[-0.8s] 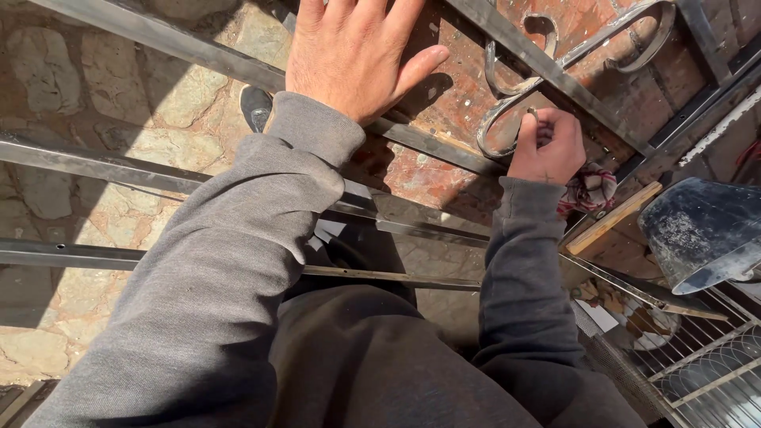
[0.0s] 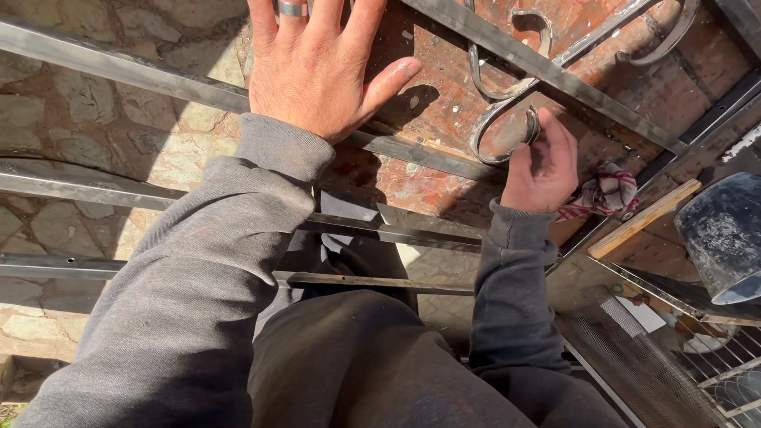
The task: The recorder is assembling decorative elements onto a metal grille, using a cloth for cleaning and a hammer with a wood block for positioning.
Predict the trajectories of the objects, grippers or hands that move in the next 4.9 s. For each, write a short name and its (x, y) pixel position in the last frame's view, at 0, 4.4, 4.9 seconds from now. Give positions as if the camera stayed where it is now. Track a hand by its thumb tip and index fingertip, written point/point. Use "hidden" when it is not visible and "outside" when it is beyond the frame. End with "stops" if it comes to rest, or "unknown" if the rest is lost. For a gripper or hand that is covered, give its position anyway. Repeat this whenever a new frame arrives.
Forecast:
right hand: (520, 145)/(542, 115) (520, 166)/(550, 113) (527, 161)/(559, 102)

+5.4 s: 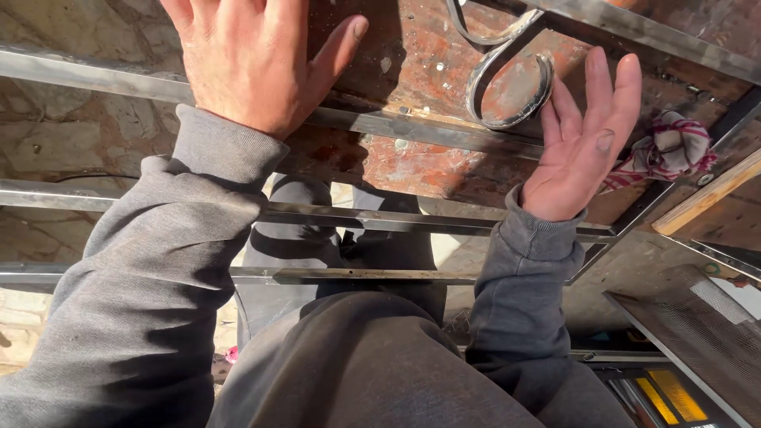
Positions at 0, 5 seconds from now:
left hand: (350, 36)/outside (582, 119)/(596, 118)

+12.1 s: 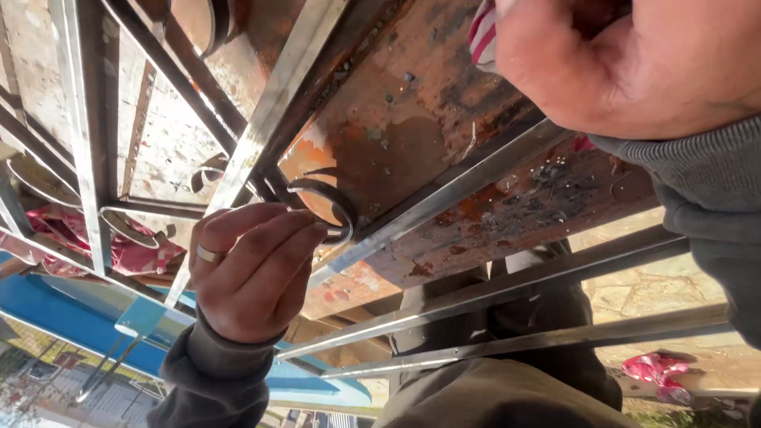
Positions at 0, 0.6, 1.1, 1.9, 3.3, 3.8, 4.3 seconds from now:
red and white checked cloth: hidden (173, 304) (238, 285) (181, 275) hidden hidden hidden
left hand: (313, 240)/(322, 236) (263, 338)/(252, 334) (258, 328)/(238, 328) (257, 342)/(235, 340) (306, 247)/(307, 234) (324, 250)/(338, 238) (328, 265)/(333, 261)

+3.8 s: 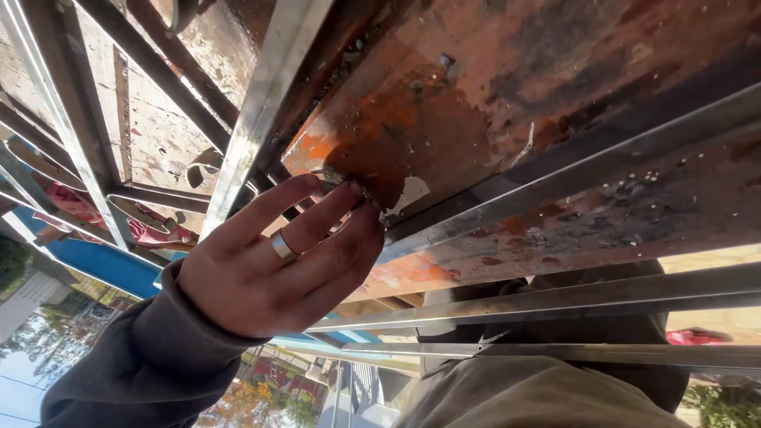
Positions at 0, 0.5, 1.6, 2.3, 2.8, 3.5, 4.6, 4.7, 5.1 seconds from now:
left hand: (348, 244)/(370, 228) (351, 272)/(362, 284) (274, 287)/(220, 283) (314, 264)/(238, 228) (282, 256)/(251, 225) (280, 253)/(261, 232) (287, 294)/(200, 279) (270, 307)/(159, 290) (249, 328)/(217, 322)

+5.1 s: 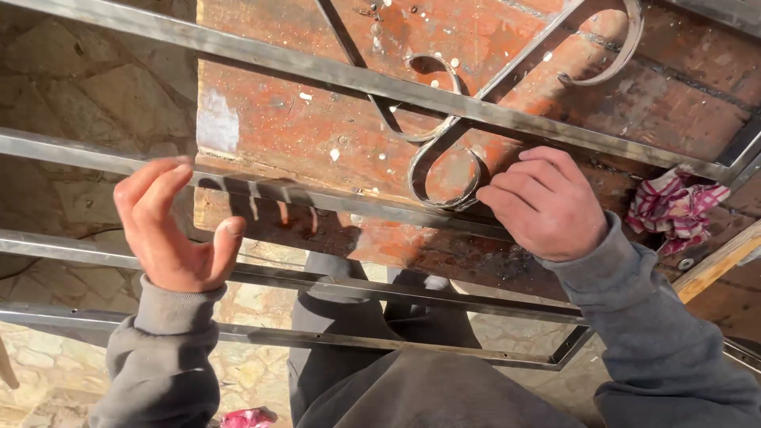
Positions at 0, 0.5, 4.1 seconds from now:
small dark sanding piece: hidden (463, 198) (472, 156)
left hand: (241, 211)/(181, 174) (212, 247)/(158, 228) unknown
right hand: (493, 202)/(483, 193) (460, 201)/(457, 191) (477, 184)/(432, 173)

